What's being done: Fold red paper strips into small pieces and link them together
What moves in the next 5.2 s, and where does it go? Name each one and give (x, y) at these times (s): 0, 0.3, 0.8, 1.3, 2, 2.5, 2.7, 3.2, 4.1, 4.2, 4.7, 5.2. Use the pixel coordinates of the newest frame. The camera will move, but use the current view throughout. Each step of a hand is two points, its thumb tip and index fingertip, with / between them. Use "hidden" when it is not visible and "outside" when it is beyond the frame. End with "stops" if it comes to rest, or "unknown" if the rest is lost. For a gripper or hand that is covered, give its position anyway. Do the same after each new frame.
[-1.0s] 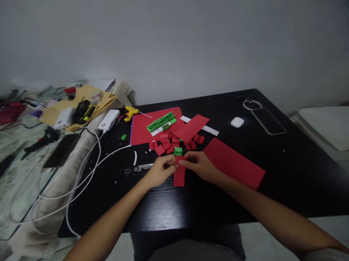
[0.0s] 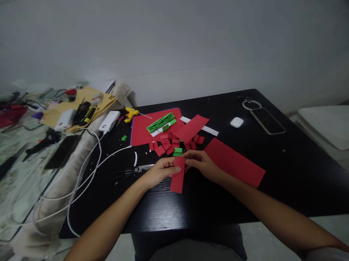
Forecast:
red paper strip: (178, 175) (178, 175) (178, 176) (177, 175) (178, 181) (171, 173) (176, 177) (179, 179) (182, 180) (183, 178) stops
left hand: (181, 169)/(186, 166) (183, 169)/(187, 167) (184, 171)/(181, 174) (183, 170)/(180, 172) (181, 164)/(178, 167) (173, 156)/(171, 160) (178, 160)/(176, 163) (174, 163)/(173, 164) (171, 167)/(171, 167) (170, 164)/(171, 164) (174, 165)/(179, 160) (176, 165)/(179, 159)

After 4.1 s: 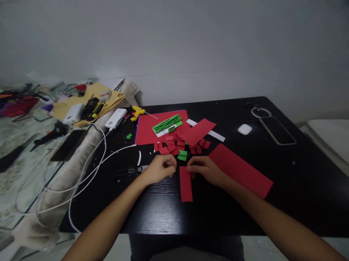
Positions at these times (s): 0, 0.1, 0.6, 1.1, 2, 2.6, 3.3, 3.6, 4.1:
red paper strip: (186, 184) (187, 182) (185, 179) (186, 179) (183, 165) (184, 161) (185, 162) (185, 163) (183, 159)
left hand: (175, 169)/(175, 169) (174, 166)/(175, 166) (178, 167)/(183, 162) (180, 167)/(183, 162) (180, 161)/(179, 155) (183, 167)/(183, 158) (182, 166)/(184, 160) (183, 165)/(183, 160) (176, 156)/(175, 154)
right hand: (187, 168)/(188, 171) (187, 167)/(189, 169) (185, 164)/(186, 167) (186, 163)/(187, 166) (185, 164)/(188, 158) (186, 168)/(187, 159) (187, 166)/(188, 159) (184, 169)/(187, 152) (187, 164)/(186, 153)

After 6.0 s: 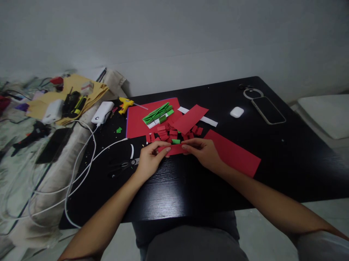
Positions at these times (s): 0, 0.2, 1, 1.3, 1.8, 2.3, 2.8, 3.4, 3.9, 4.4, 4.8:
red paper strip: (176, 149) (176, 150) (176, 148) (175, 145) (175, 145) (175, 144) (176, 143) (175, 142) (182, 159) (184, 159) (184, 161)
left hand: (170, 148)/(170, 145) (170, 149)/(170, 145) (166, 147)/(163, 150) (165, 146)/(163, 141) (165, 143)/(164, 145) (164, 142)/(162, 143) (167, 142)/(165, 146) (167, 141)/(165, 144) (176, 149)/(173, 152) stops
right hand: (183, 147)/(181, 143) (183, 146)/(181, 143) (185, 144)/(183, 142) (187, 142)/(186, 139) (187, 140)/(187, 138) (186, 140)/(186, 138) (187, 139)/(186, 138) (186, 139)/(187, 139) (177, 157)/(177, 157) stops

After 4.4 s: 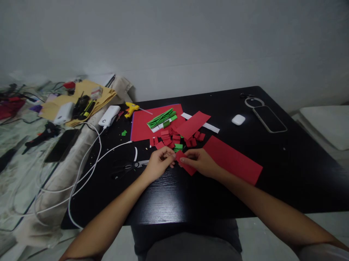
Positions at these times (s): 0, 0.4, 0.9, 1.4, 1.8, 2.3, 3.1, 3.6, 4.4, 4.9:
red paper strip: (186, 163) (186, 166) (187, 169) (186, 169) (185, 175) (181, 179) (179, 179) (180, 181) (178, 178) (179, 177)
left hand: (178, 155)/(175, 157) (179, 156)/(175, 158) (178, 159)/(176, 160) (178, 156)/(176, 157) (178, 162)/(178, 163) (178, 163)/(178, 165) (176, 165)/(178, 166) (178, 166)/(179, 168) (177, 162)/(176, 165) (177, 162)/(177, 164)
right hand: (180, 159)/(181, 162) (179, 161)/(181, 164) (179, 160)/(181, 163) (179, 160)/(180, 163) (180, 159)/(180, 162) (181, 163)/(181, 164) (185, 165)/(183, 165) (182, 166)/(182, 167) (186, 164)/(184, 164) (180, 162)/(181, 162)

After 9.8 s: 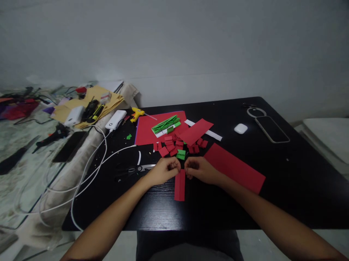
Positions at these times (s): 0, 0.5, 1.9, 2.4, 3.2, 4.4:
red paper strip: (180, 185) (179, 185) (183, 177) (183, 173) stops
left hand: (178, 170)/(179, 171) (178, 170)/(179, 171) (179, 162)/(178, 163) (180, 161)/(182, 162) (179, 168)/(183, 161) (179, 171)/(184, 161)
right hand: (186, 171)/(186, 171) (186, 172)/(186, 171) (183, 167)/(183, 163) (185, 163)/(183, 155) stops

